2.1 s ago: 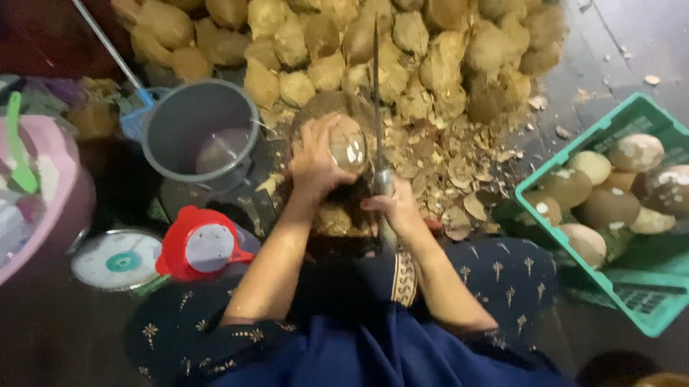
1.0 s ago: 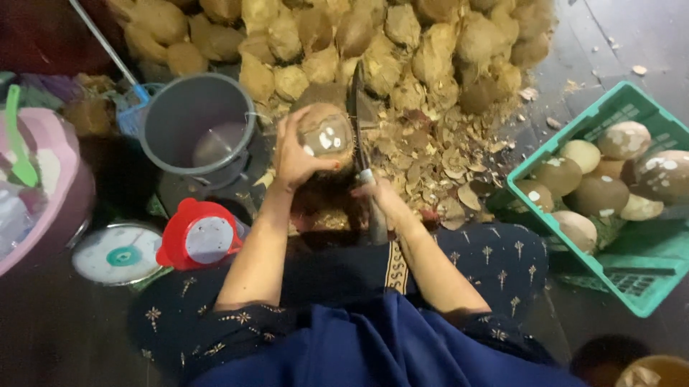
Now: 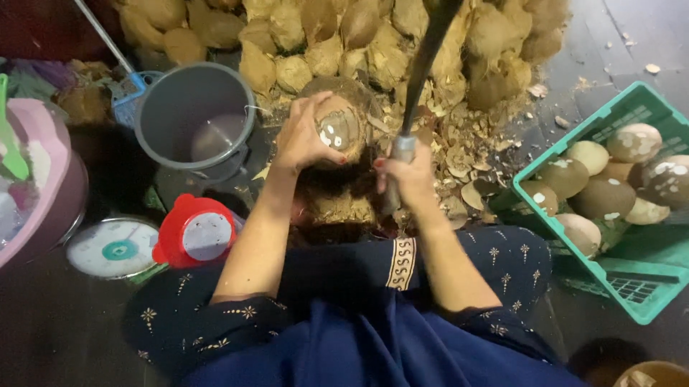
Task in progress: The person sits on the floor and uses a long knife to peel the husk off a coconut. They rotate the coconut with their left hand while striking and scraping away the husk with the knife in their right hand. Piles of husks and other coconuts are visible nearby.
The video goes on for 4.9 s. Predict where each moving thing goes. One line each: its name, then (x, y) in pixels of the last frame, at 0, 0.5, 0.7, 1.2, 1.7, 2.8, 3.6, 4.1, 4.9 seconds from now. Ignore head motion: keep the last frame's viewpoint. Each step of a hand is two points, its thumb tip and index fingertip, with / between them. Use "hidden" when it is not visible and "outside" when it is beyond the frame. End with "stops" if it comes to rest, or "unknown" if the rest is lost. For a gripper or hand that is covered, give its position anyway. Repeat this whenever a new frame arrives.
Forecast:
long curved knife: (412, 105) (427, 90) (370, 149) (368, 142) (376, 130) (409, 88) (365, 144) (369, 149) (413, 110)
left hand: (345, 166)/(332, 95) (344, 167)/(333, 94) (339, 165)/(331, 96) (345, 166)/(332, 94) (338, 171)/(328, 98) (338, 169)/(334, 97) (353, 158)/(331, 92) (345, 163)/(334, 94) (331, 169)/(331, 92)
right hand: (376, 162)/(385, 164) (376, 158)/(389, 155) (363, 190)/(366, 189) (360, 184)/(362, 183) (367, 183)/(372, 177) (369, 166)/(381, 166) (357, 191)/(358, 190) (357, 186)/(363, 183) (361, 189)/(375, 183)

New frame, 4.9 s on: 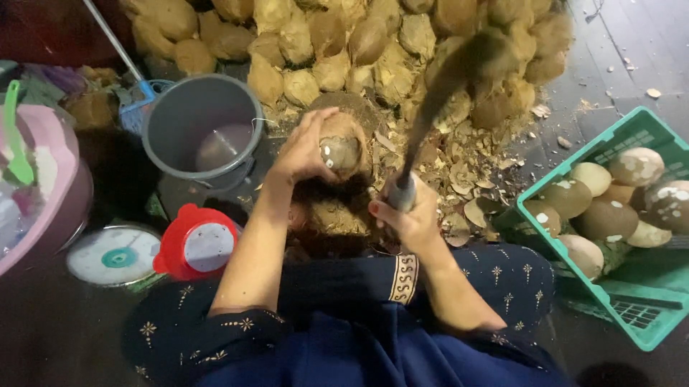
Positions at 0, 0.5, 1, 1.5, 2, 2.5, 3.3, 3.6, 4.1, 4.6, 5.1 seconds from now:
long curved knife: (420, 131) (453, 152) (437, 156) (373, 176) (373, 165) (369, 160) (411, 132) (376, 145) (355, 162) (364, 171) (364, 152)
left hand: (336, 185)/(339, 110) (348, 181)/(337, 117) (344, 185)/(339, 120) (352, 186)/(321, 111) (354, 171)/(340, 107) (346, 180)/(344, 113) (358, 172)/(334, 109) (352, 174)/(331, 107) (343, 178)/(308, 107) (341, 180)/(329, 110) (344, 171)/(340, 107)
right hand: (367, 208)/(380, 202) (377, 213)/(392, 207) (372, 205)/(381, 203) (365, 210)/(368, 216) (360, 212)/(363, 210) (346, 209)/(350, 205) (364, 190)/(375, 191) (357, 198)/(366, 198) (346, 203)/(350, 206) (358, 216)/(360, 215) (357, 202)/(360, 197)

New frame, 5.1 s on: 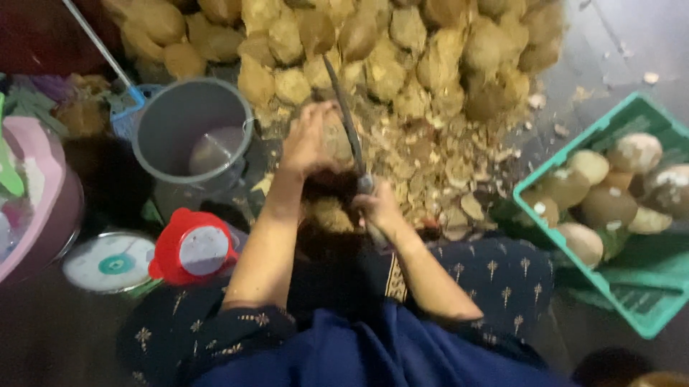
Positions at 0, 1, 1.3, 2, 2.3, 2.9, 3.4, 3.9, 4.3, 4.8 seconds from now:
partly shelled coconut: (332, 140) (329, 147) (327, 148) (324, 148) (320, 147) (326, 145) (321, 153) (323, 153) (323, 151) (320, 145)
long curved knife: (356, 151) (364, 156) (354, 154) (329, 159) (362, 168) (318, 151) (361, 173) (344, 159) (347, 157) (356, 145)
left hand: (338, 171)/(330, 106) (340, 183)/(327, 113) (337, 187)/(325, 115) (342, 176)/(309, 118) (342, 174)/(300, 118) (325, 167)/(291, 124) (343, 177)/(292, 126) (344, 184)/(307, 123) (338, 184)/(311, 123) (337, 172)/(305, 118)
right hand: (352, 202)/(355, 196) (351, 212)/(357, 202) (335, 209)/(342, 200) (341, 209)/(349, 205) (346, 209)/(357, 194) (325, 223)/(338, 208) (353, 205)/(356, 204) (343, 215)/(354, 200) (343, 219)/(349, 205) (349, 211)/(365, 199)

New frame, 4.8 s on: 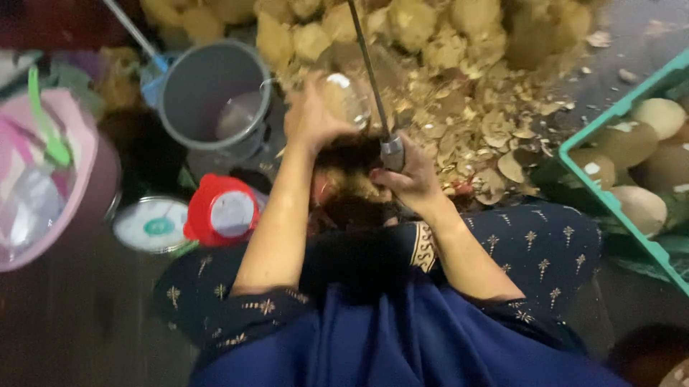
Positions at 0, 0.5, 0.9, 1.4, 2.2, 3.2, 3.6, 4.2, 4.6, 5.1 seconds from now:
long curved knife: (378, 102) (395, 118) (387, 94) (380, 104) (381, 98) (395, 123) (386, 128) (380, 126) (387, 131) (381, 108)
left hand: (359, 133)/(325, 75) (356, 126)/(314, 73) (354, 121)/(310, 64) (364, 120)/(313, 65) (361, 127)/(312, 79) (371, 145)/(346, 83) (371, 144)/(346, 84) (373, 139)/(340, 82) (378, 137)/(332, 84) (366, 139)/(314, 89)
right hand: (370, 174)/(388, 161) (396, 169)/(402, 155) (386, 140)/(398, 109) (269, 335)/(229, 308) (371, 159)/(389, 119) (384, 174)/(392, 153) (376, 168)/(382, 163) (371, 175)/(375, 172) (371, 164)/(381, 158) (359, 181)/(367, 161)

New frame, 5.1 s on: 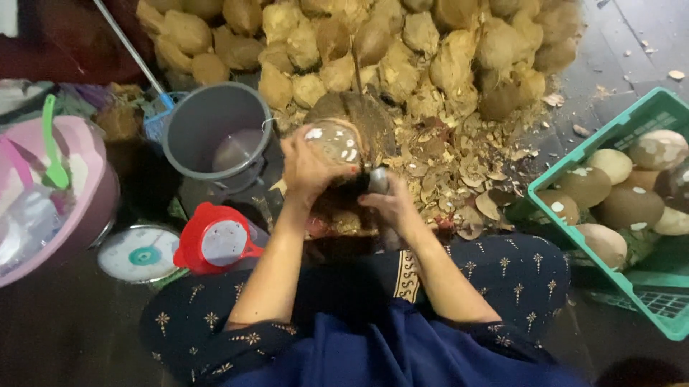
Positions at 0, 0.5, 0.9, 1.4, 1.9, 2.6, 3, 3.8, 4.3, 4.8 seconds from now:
long curved knife: (370, 145) (376, 158) (374, 162) (371, 161) (371, 160) (386, 123) (367, 154) (408, 124) (421, 124) (381, 141)
left hand: (357, 172)/(310, 127) (364, 169)/(327, 117) (361, 169)/(329, 116) (360, 167)/(320, 117) (353, 175)/(340, 119) (352, 173)/(327, 117) (355, 173)/(331, 116) (355, 164)/(326, 114) (355, 163)/(322, 114) (345, 169)/(332, 113)
right hand: (350, 209)/(357, 192) (361, 202)/(366, 196) (364, 193)/(367, 190) (358, 202)/(366, 203) (360, 201)/(363, 193) (356, 193)/(372, 198) (352, 200)/(360, 196) (369, 176)/(375, 180) (375, 172)/(381, 172) (354, 190)/(365, 190)

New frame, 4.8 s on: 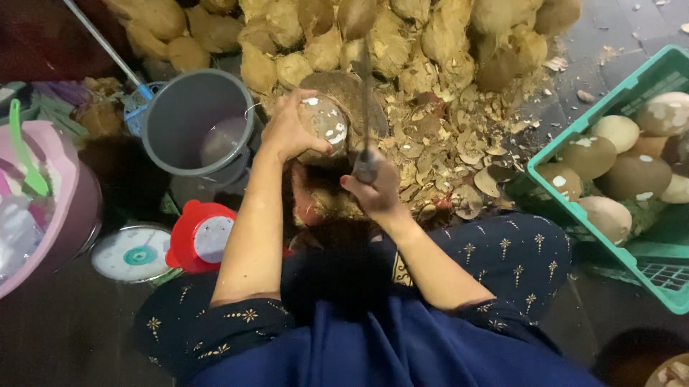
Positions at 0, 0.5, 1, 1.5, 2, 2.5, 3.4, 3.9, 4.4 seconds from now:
long curved knife: (367, 124) (389, 116) (351, 151) (365, 140) (366, 134) (357, 138) (351, 142) stops
left hand: (332, 155)/(315, 97) (331, 151)/(308, 94) (341, 158)/(295, 102) (333, 150)/(310, 92) (333, 150)/(314, 95) (334, 152)/(305, 95) (322, 150)/(295, 92) stops
right hand: (342, 179)/(354, 177) (343, 174)/(353, 176) (346, 195)/(352, 188) (346, 182)/(358, 172) (348, 182)/(355, 171) (345, 181)/(353, 180) (344, 182)/(353, 185) (342, 189)/(350, 190) (342, 188)/(343, 188)

